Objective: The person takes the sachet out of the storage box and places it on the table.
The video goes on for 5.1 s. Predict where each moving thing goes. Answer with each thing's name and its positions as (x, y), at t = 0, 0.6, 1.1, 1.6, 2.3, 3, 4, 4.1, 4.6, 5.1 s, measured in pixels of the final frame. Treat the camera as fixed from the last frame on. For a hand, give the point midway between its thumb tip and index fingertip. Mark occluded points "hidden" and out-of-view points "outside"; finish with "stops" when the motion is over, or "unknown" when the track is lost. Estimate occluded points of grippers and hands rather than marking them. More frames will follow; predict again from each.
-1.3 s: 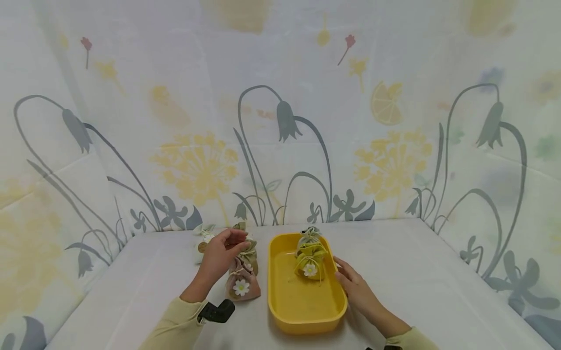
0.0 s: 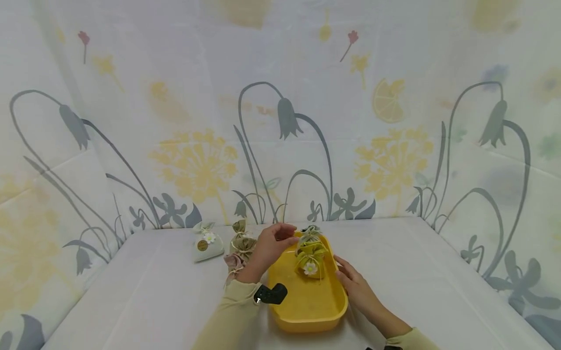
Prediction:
yellow-green sachet with white flower: (309, 262) (309, 262) (312, 264) (306, 264) (297, 261) (274, 259) (217, 240) (214, 240) (205, 246) (207, 256)
left hand: (300, 234) (314, 242) (316, 249) (308, 243) (297, 239) (275, 234) (216, 214) (211, 214) (200, 223) (203, 235)

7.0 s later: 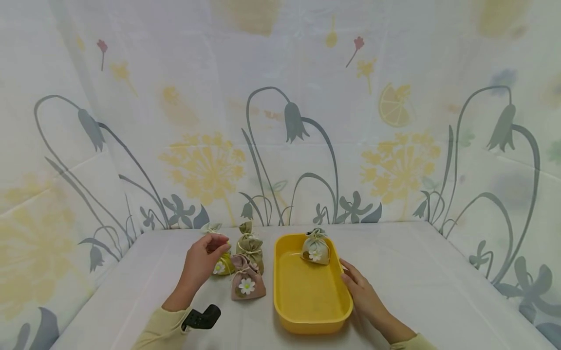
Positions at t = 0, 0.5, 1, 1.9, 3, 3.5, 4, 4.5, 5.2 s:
pale gray-green sachet with white flower: (316, 249) (316, 249) (316, 249) (316, 249) (317, 248) (313, 253) (308, 250) (302, 248) (261, 256)
left hand: (232, 242) (251, 238) (268, 234) (296, 232) (320, 232) (316, 235) (312, 230) (304, 226) (261, 231)

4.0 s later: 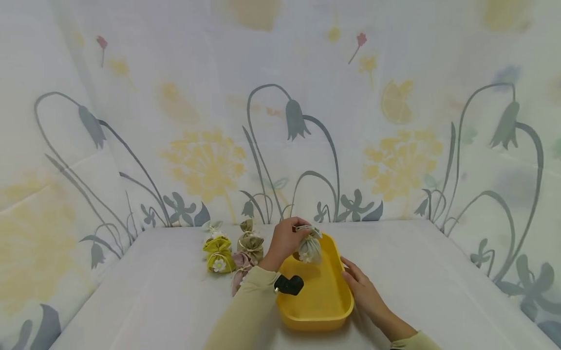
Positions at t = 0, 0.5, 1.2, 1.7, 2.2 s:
pale gray-green sachet with white flower: (309, 248) (303, 247) (262, 254) (223, 257) (214, 268)
left hand: (313, 228) (305, 225) (262, 229) (221, 234) (210, 248)

